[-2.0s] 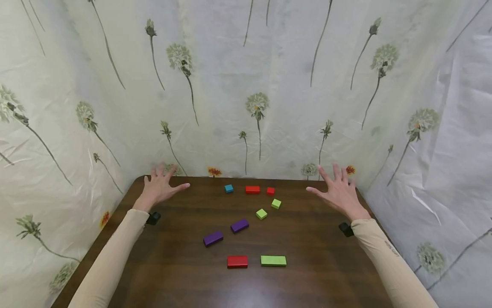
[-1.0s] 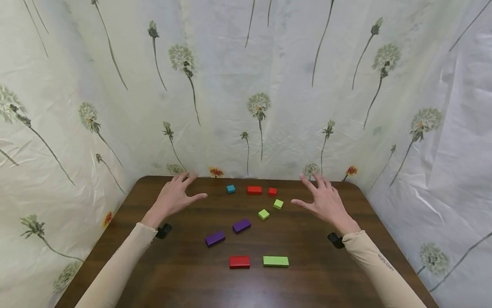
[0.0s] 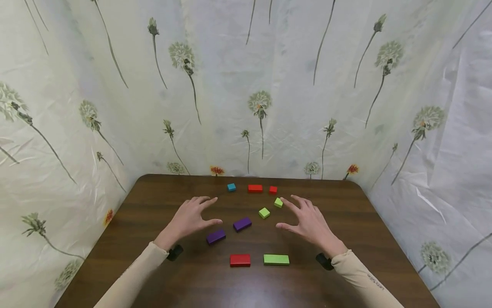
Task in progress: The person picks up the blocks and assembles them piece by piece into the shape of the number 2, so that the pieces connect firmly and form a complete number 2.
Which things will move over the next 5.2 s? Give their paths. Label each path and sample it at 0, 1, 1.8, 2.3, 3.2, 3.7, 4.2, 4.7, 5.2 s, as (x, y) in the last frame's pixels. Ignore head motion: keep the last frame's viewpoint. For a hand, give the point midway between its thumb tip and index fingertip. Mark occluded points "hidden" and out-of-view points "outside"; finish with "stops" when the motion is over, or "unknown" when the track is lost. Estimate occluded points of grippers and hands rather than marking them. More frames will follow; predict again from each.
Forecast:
left hand: (230, 208) (243, 246) (248, 257) (252, 256) stops
right hand: (287, 210) (264, 243) (255, 256) (259, 256) (271, 246) (286, 255) (285, 255) (280, 254) (278, 255)

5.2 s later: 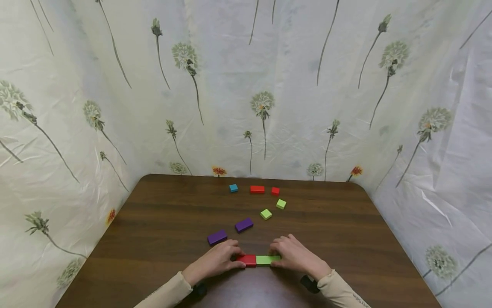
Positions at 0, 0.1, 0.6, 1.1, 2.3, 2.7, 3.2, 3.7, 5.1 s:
right hand: (279, 257) (279, 257) (266, 257) (259, 258) stops

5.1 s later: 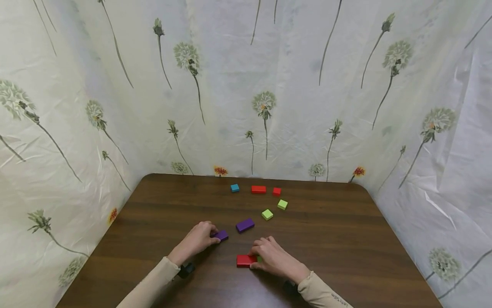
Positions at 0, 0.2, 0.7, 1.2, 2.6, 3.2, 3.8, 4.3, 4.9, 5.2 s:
purple rectangular block: (219, 237) (219, 237) (222, 238) (226, 239) (241, 244) stops
left hand: (230, 234) (230, 234) (232, 236) (236, 237) (250, 243) stops
right hand: (259, 259) (259, 258) (259, 258) (259, 258) (260, 258) (260, 259) (258, 258) (263, 249) (272, 228) (274, 220)

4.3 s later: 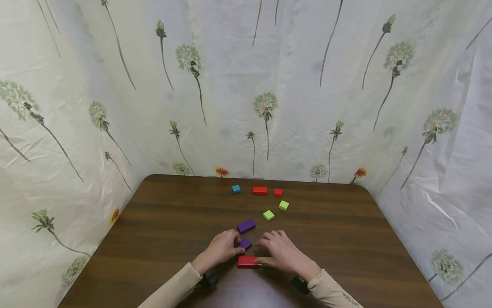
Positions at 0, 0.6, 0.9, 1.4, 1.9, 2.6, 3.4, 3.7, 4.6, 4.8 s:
right hand: (264, 250) (273, 228) (275, 221) (269, 214) (261, 213) (254, 216) (251, 225) (251, 224) (255, 222) (257, 222)

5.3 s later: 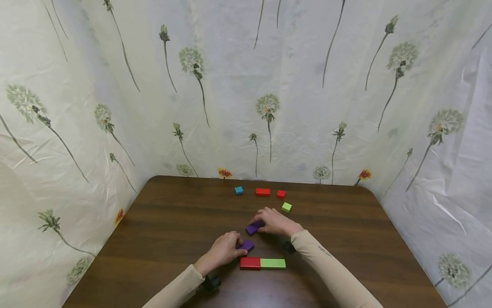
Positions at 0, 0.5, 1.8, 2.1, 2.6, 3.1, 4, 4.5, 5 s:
right hand: (263, 225) (267, 226) (270, 232) (269, 233) (268, 232) (268, 232) (268, 232) (268, 230) (275, 217)

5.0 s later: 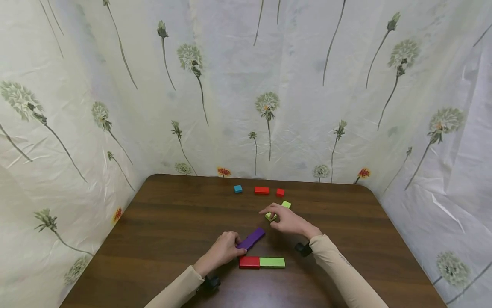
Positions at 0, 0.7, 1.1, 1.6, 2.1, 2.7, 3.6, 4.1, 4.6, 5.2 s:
small lime green square block: (271, 216) (271, 216) (271, 216) (271, 216) (271, 216) (270, 215) (270, 217) (269, 219) (266, 223) (265, 225)
right hand: (275, 216) (287, 205) (290, 202) (287, 204) (284, 207) (281, 210) (280, 213) (280, 216) (276, 219) (274, 220)

